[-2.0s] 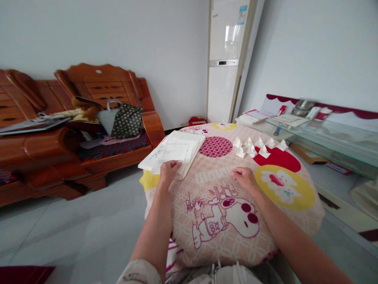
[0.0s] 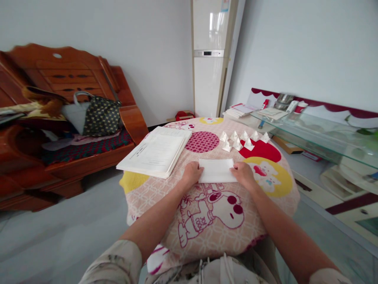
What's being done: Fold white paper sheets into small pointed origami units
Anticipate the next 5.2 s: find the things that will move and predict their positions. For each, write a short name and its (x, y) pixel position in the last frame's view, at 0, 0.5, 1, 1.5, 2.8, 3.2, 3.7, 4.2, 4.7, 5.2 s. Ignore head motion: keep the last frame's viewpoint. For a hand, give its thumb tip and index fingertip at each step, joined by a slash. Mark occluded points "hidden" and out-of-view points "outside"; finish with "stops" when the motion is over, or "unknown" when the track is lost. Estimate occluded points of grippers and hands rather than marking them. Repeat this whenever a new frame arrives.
left hand: (201, 168)/(200, 171) (202, 172)/(202, 168) (201, 172)/(202, 166) (201, 171)/(201, 164) (201, 170)/(201, 164) (201, 170)/(201, 165) (202, 170)/(210, 167) (202, 172)/(212, 167) (205, 172)/(213, 168) (214, 178)/(219, 171)

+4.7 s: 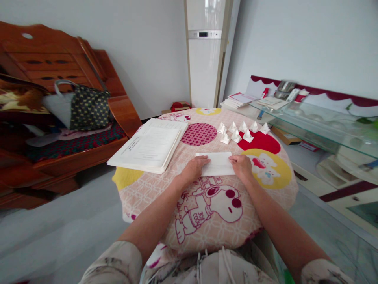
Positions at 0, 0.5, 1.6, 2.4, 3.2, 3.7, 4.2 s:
left hand: (203, 166)/(210, 161) (211, 172)/(217, 164) (212, 174)/(217, 167) (214, 175)/(218, 165) (206, 176)/(211, 162) (192, 169)/(203, 160) (207, 173)/(211, 163)
right hand: (232, 161)/(228, 161) (231, 160)/(229, 161) (219, 175)/(217, 176) (238, 169)/(237, 171) (220, 174)/(220, 173) (221, 174)/(221, 173) (241, 161)/(235, 159)

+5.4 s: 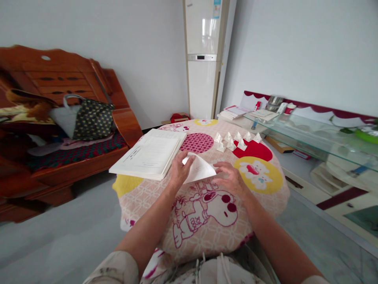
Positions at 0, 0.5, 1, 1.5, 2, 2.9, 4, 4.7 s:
white paper sheet: (198, 170) (209, 186) (205, 191) (206, 198) (206, 201) (206, 201) (204, 193) (214, 181)
left hand: (195, 156)/(194, 159) (196, 159)/(192, 161) (190, 168)/(189, 169) (206, 169)/(210, 169) (210, 169)/(207, 172) (210, 170)/(207, 173) (205, 167)/(204, 169) (210, 175)/(210, 165)
right hand: (214, 179)/(215, 175) (225, 165)/(226, 166) (212, 168)/(215, 170) (210, 172)/(209, 174) (210, 172)/(212, 177) (211, 172)/(211, 176) (216, 175)/(218, 175) (233, 164)/(233, 166)

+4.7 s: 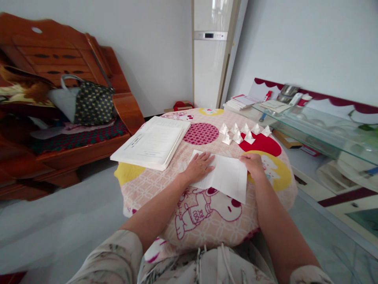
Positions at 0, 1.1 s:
right hand: (238, 158)/(238, 159) (242, 165)/(240, 157)

